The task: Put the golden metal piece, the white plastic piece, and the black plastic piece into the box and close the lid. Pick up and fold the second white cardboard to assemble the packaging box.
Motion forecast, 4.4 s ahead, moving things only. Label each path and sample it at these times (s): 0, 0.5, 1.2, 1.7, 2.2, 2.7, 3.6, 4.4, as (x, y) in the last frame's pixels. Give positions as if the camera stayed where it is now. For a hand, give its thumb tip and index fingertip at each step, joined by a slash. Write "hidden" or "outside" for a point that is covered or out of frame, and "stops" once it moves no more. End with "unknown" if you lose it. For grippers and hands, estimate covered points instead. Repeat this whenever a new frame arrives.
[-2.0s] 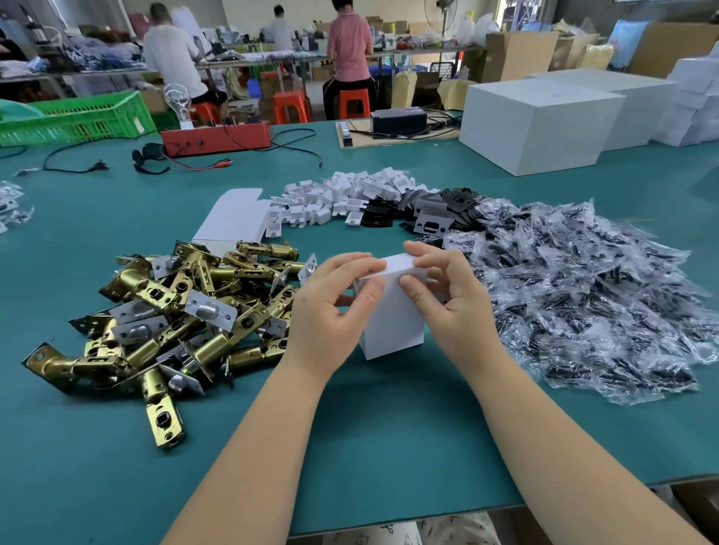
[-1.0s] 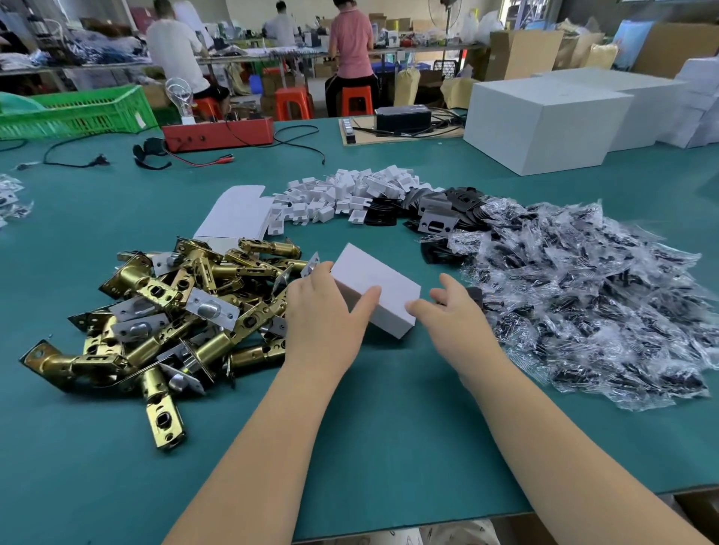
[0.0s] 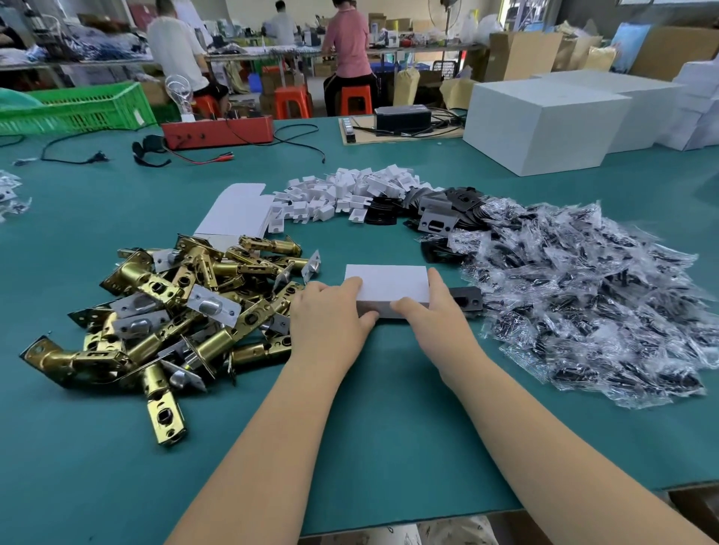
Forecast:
small white cardboard box: (386, 289) (381, 285) (399, 217) (375, 225) stops
white folding cardboard box: (236, 214) (236, 214) (236, 214) (217, 221) (242, 192) (321, 179) (354, 315) (352, 340)
left hand: (375, 305)/(355, 280) (392, 303)/(384, 263) (373, 240)/(379, 231) (267, 215)/(250, 190) (245, 228)/(250, 221) (277, 195)/(293, 203) (301, 254)/(365, 246) (335, 256)/(395, 276)
right hand: (392, 299)/(406, 273) (419, 282)/(432, 256) (408, 299)/(400, 294) (404, 301)/(394, 301) (408, 302)/(398, 304) (409, 297)/(398, 291) (398, 294)/(390, 307) (385, 309)/(387, 271)

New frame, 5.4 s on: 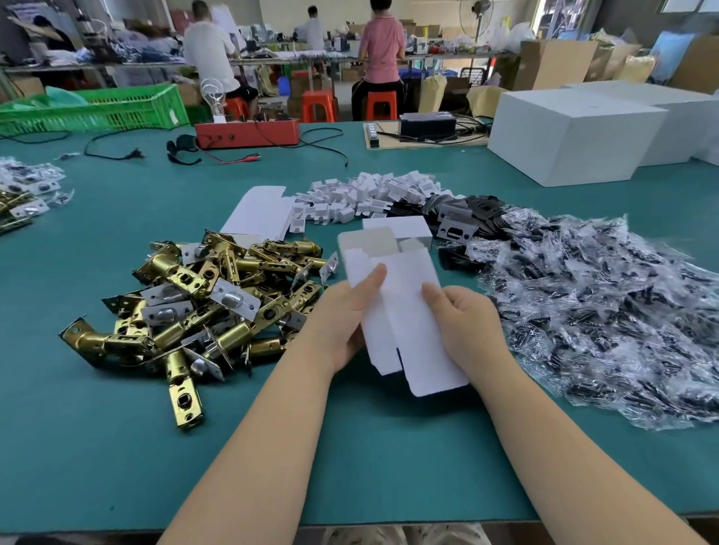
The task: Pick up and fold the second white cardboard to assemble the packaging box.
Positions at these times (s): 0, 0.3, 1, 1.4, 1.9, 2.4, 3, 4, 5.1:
white folding cardboard box: (404, 309) (417, 299) (418, 299) (416, 313) (414, 334) (427, 353) (431, 355) (441, 358) (436, 357)
left hand: (388, 274)/(396, 280) (407, 295)/(414, 298) (396, 271)/(380, 238) (387, 289)/(406, 255) (383, 270)/(393, 276) (379, 281)/(396, 259) (404, 274)/(413, 279) (393, 292)/(411, 282) (392, 283)/(415, 278)
right hand: (425, 281)/(440, 322) (446, 272)/(460, 310) (425, 302)/(422, 245) (423, 294)/(432, 247) (412, 300)/(418, 266) (409, 303)/(404, 283) (407, 306)/(396, 295) (418, 303)/(403, 305) (414, 302)/(401, 291)

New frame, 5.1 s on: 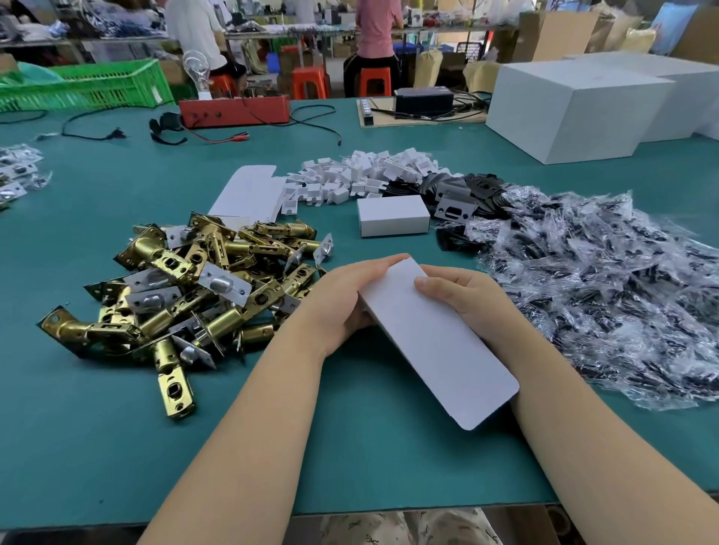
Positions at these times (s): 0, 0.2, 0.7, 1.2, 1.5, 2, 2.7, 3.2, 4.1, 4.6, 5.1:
white folding cardboard box: (436, 340) (448, 343) (438, 301) (406, 234) (397, 263) (390, 274) (407, 272) (409, 269) (406, 286) (405, 284) (419, 277)
left hand: (390, 265)/(413, 260) (403, 276)/(425, 260) (423, 320)/(426, 239) (409, 266)/(405, 261) (363, 219)/(392, 232) (346, 240)/(371, 230) (385, 255)/(395, 231) (390, 255)/(410, 250) (382, 239)/(394, 257) (379, 242)/(398, 253) (323, 257)/(316, 246)
right hand: (413, 284)/(399, 273) (423, 284)/(406, 267) (439, 262)/(423, 267) (417, 272)/(415, 245) (408, 287)/(419, 227) (437, 262)/(435, 234) (418, 270)/(438, 213) (420, 265)/(445, 209) (396, 278)/(420, 231) (404, 274)/(412, 249) (418, 263)/(451, 233)

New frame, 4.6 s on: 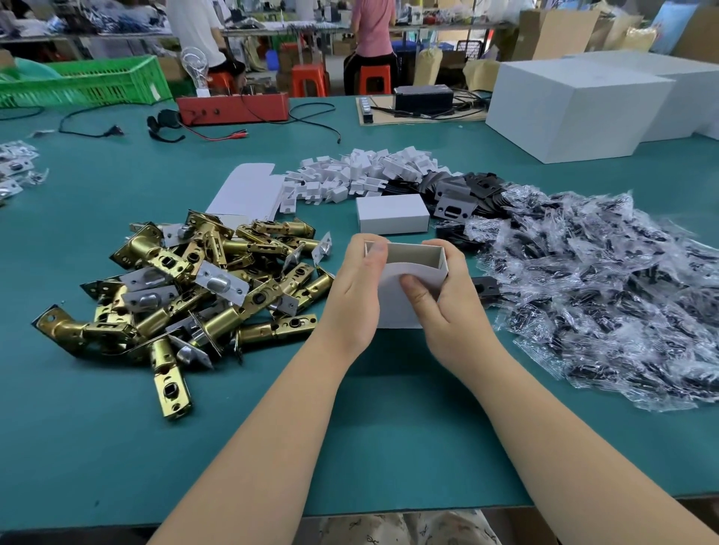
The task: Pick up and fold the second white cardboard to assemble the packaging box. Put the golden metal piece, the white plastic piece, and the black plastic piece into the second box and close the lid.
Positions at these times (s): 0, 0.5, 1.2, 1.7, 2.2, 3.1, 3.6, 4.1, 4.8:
white folding cardboard box: (404, 284) (419, 277) (418, 276) (416, 273) (399, 285) (396, 283) (397, 279) stops
golden metal door latch: (284, 228) (284, 228) (293, 223) (297, 221) (388, 151) (403, 206) (398, 233) (383, 242) (383, 242)
left hand: (379, 241)/(398, 253) (322, 256)/(314, 245) (284, 221)/(282, 223) (288, 199)/(272, 206) (370, 115)/(395, 97) (395, 177)/(433, 168) (393, 219)/(405, 224) (329, 195)/(333, 200) (308, 208)/(311, 213)
right hand: (403, 274)/(411, 249) (418, 263)/(451, 233) (419, 269)/(439, 246) (419, 267)/(433, 248) (407, 283)/(411, 260) (410, 281)/(416, 252) stops

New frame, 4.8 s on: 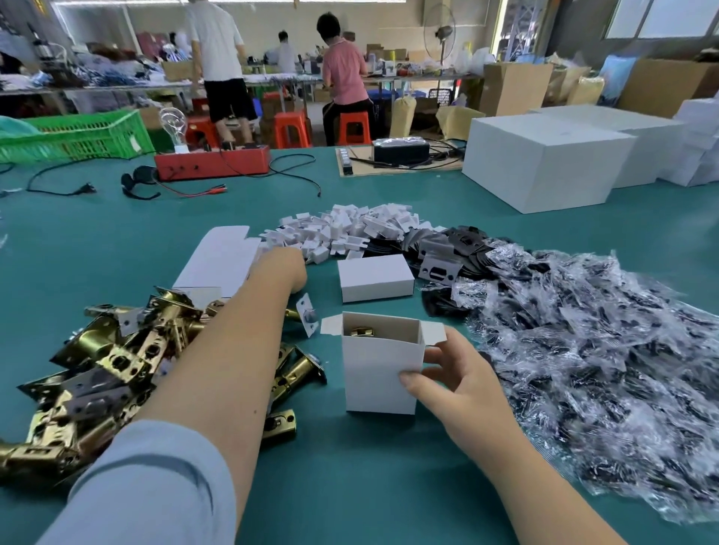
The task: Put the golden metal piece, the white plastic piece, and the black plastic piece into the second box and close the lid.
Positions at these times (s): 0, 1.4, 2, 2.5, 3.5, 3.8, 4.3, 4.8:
white folding cardboard box: (381, 364) (384, 375) (386, 370) (387, 366) (386, 355) (387, 348) (389, 356) (385, 354)
black strike plate: hidden hidden hidden hidden (403, 284) (419, 266) (386, 313) (362, 311)
left hand: (287, 273)/(290, 277) (415, 320)/(423, 306) (390, 356)/(375, 351) (389, 357)/(367, 342) (377, 332)/(348, 300) (428, 355)/(349, 310) (428, 359)/(339, 287) (436, 354)/(337, 277)
right hand: (402, 374)/(400, 337) (403, 365)/(401, 333) (452, 284)/(435, 281) (440, 269)/(449, 261) (408, 272)/(397, 260) (418, 248)/(403, 227) (374, 291)/(364, 289) (375, 301)/(364, 312)

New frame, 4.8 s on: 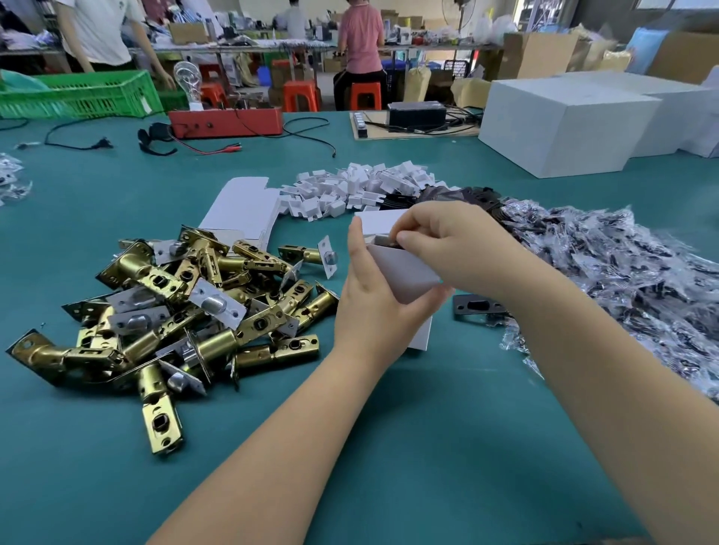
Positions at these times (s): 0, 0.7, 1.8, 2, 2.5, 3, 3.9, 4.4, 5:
white folding cardboard box: (406, 283) (410, 304) (429, 317) (424, 310) (420, 316) (405, 317) (410, 296) (415, 304) (420, 304)
golden metal door latch: hidden (397, 275) (424, 334) (423, 305) hidden hidden hidden (418, 285) (418, 285)
small clear bag of black parts: hidden hidden (490, 246) (498, 243) (422, 280) hidden hidden hidden hidden
left hand: (454, 283)/(362, 210) (423, 329)/(430, 274) (417, 366)/(442, 319) (426, 347)/(448, 297) (428, 339)/(434, 307) (420, 335)/(417, 322) (397, 282)/(407, 242) (361, 282)/(401, 224) (401, 275)/(431, 240)
right hand: (398, 231)/(387, 242) (511, 277)/(502, 261) (510, 248)/(499, 237) (517, 222)/(512, 201) (408, 256)/(416, 247) (389, 269)/(390, 293) (460, 261)/(446, 251) (434, 255)/(414, 257) (452, 255)/(467, 197)

